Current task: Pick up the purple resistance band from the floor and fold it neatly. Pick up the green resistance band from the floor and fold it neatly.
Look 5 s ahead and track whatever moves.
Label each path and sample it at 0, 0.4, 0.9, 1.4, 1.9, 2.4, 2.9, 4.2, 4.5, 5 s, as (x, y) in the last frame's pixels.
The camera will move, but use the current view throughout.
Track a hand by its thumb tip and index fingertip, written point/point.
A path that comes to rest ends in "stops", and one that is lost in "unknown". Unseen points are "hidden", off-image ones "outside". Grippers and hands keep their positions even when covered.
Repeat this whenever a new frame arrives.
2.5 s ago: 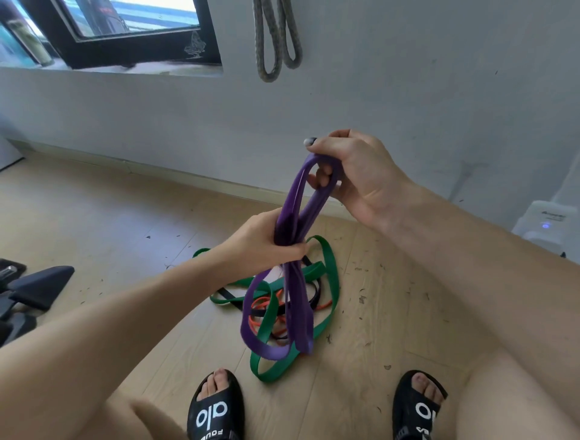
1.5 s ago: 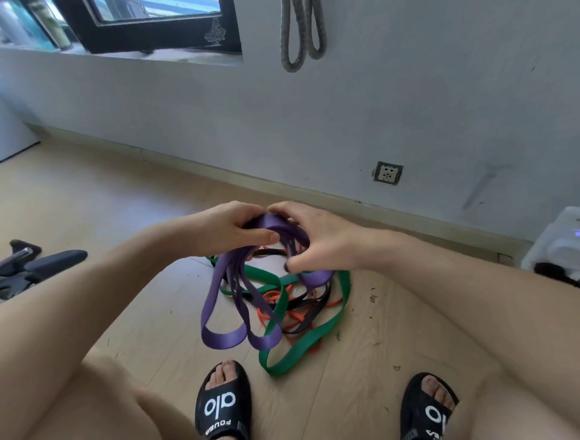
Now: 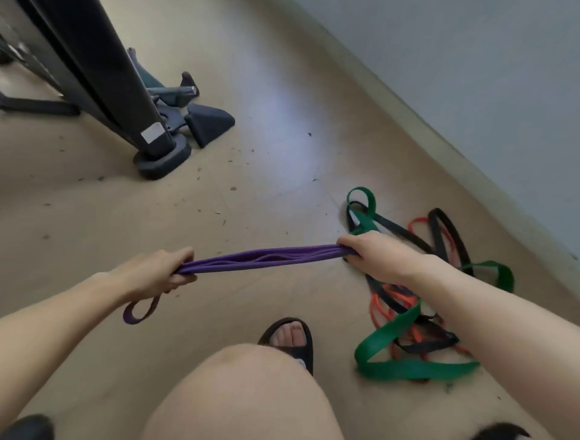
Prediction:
purple resistance band: (258, 259) (248, 242) (252, 238) (248, 237) (270, 230) (318, 252) stops
green resistance band: (394, 328) (394, 328) (394, 328) (394, 328) (394, 328) (377, 272) (480, 271) outside outside outside
left hand: (196, 277)/(184, 273) (188, 272)/(179, 266) (198, 290)/(190, 246) (171, 271)/(178, 257) (243, 263)/(235, 224) (326, 240)/(329, 206) (430, 235)/(438, 181) outside outside outside
right hand: (343, 254)/(342, 255) (300, 243)/(298, 241) (306, 253)/(299, 227) (307, 227)/(303, 221) (320, 232)/(319, 200) (363, 235)/(375, 226) (481, 183)/(469, 204) outside outside outside

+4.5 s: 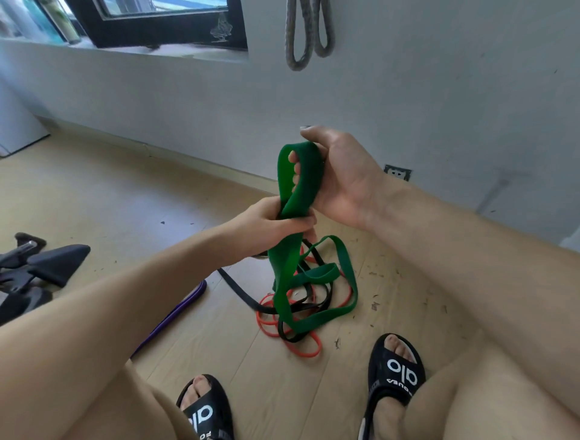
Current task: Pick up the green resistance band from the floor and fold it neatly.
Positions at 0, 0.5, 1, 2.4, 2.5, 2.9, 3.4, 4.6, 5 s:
green resistance band: (290, 243) (286, 238) (275, 247) (296, 225) (302, 231) (284, 203) (305, 186) (256, 191) (248, 175)
left hand: (313, 224)/(311, 226) (297, 228)/(299, 225) (302, 203)/(280, 192) (311, 208)/(303, 192) (311, 212)/(303, 194) (289, 236)/(280, 221) (311, 188)/(299, 174) (268, 208)/(261, 201) (237, 235)/(215, 228)
right hand: (299, 133)/(297, 152) (307, 136)/(314, 138) (345, 168)/(342, 162) (341, 164)/(334, 189) (305, 156)/(289, 188) (271, 148)/(283, 147) (331, 158)/(320, 185) (249, 157)/(268, 200) (263, 124)/(299, 156)

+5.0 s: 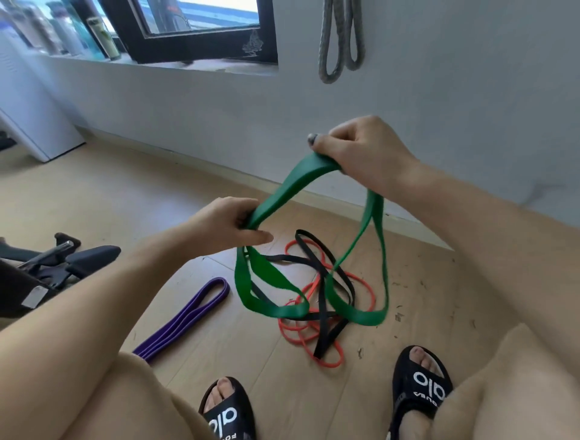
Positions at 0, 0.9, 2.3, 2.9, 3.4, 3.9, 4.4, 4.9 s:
green resistance band: (295, 181) (309, 207) (346, 233) (346, 182) (344, 263) (332, 260) (301, 211) (316, 188)
left hand: (274, 239)/(253, 232) (277, 253)/(260, 242) (290, 272)/(289, 263) (220, 214)/(214, 216) (249, 239)/(247, 255) (308, 224)/(312, 211) (230, 182)/(234, 194) (269, 273)/(279, 245)
right hand: (307, 134)/(340, 165) (305, 179)/(343, 200) (314, 157)/(336, 175) (362, 164)/(372, 181) (300, 185)/(312, 204) (284, 196)/(302, 218) (336, 249)/(338, 236) (313, 212)/(307, 189)

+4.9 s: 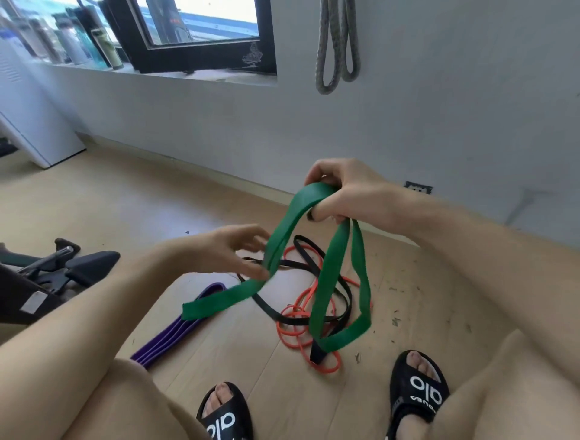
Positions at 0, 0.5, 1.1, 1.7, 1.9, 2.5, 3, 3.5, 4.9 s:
green resistance band: (313, 195) (301, 205) (300, 210) (303, 205) (304, 213) (311, 271) (313, 264) (317, 248) (286, 211)
left hand: (268, 277)/(277, 249) (299, 221)/(299, 215) (314, 234)/(291, 202) (310, 245)/(300, 230) (314, 254)/(299, 244) (321, 256)/(311, 238) (340, 252)/(331, 226) (341, 237)/(324, 222) (284, 258)/(284, 241)
right hand: (310, 218)/(304, 196) (300, 233)/(297, 214) (285, 196)/(293, 219) (289, 185)/(321, 196) (284, 193)/(315, 201) (276, 189)/(281, 167) (284, 180)/(294, 165) (316, 149)/(329, 139) (283, 146)/(296, 159)

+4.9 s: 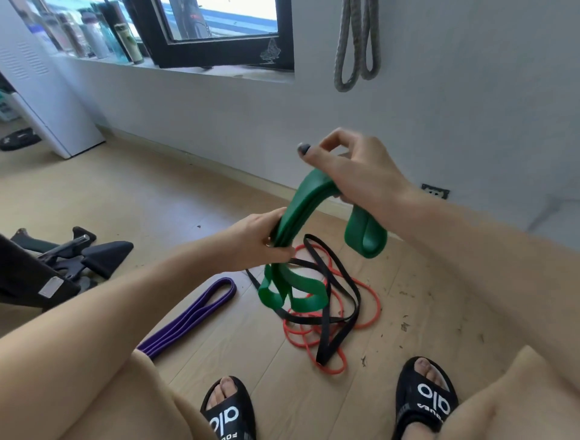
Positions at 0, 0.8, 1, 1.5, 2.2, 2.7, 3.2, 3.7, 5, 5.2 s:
green resistance band: (299, 209) (255, 227) (192, 255) (86, 332) (152, 336) (152, 339) (146, 340) (151, 344) (155, 337) (152, 332)
left hand: (295, 257)/(295, 239) (248, 272)/(226, 261) (219, 284)/(196, 268) (111, 418)/(111, 408) (147, 420)/(122, 419) outside/(109, 425) outside/(96, 439) outside outside/(110, 439) (107, 433)/(106, 430)
right hand: (299, 143)/(312, 156) (328, 201)/(338, 194) (319, 253)/(320, 238) (224, 323)/(229, 320) (224, 334)/(220, 324) (233, 332)/(220, 315) (236, 327)/(222, 309) (235, 327)/(222, 309) (232, 317)/(224, 310) (232, 313)/(225, 306)

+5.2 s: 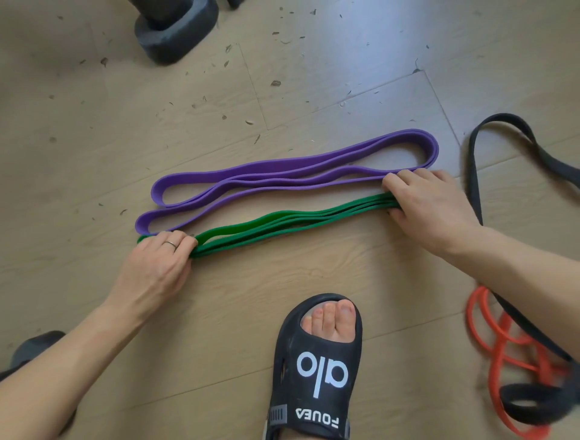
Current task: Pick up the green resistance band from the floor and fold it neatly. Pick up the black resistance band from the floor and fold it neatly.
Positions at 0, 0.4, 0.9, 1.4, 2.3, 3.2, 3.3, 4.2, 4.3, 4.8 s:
green resistance band: (285, 222) (296, 207) (314, 208) hidden hidden hidden hidden hidden hidden hidden
black resistance band: (476, 200) (476, 200) (476, 200) outside hidden hidden hidden hidden hidden hidden
left hand: (182, 255)/(182, 247) (196, 266)/(189, 238) (253, 239)/(244, 201) (429, 239)/(436, 211) unknown
right hand: (397, 209)/(395, 190) (390, 215)/(391, 181) (445, 216)/(459, 190) (481, 243)/(489, 238) unknown

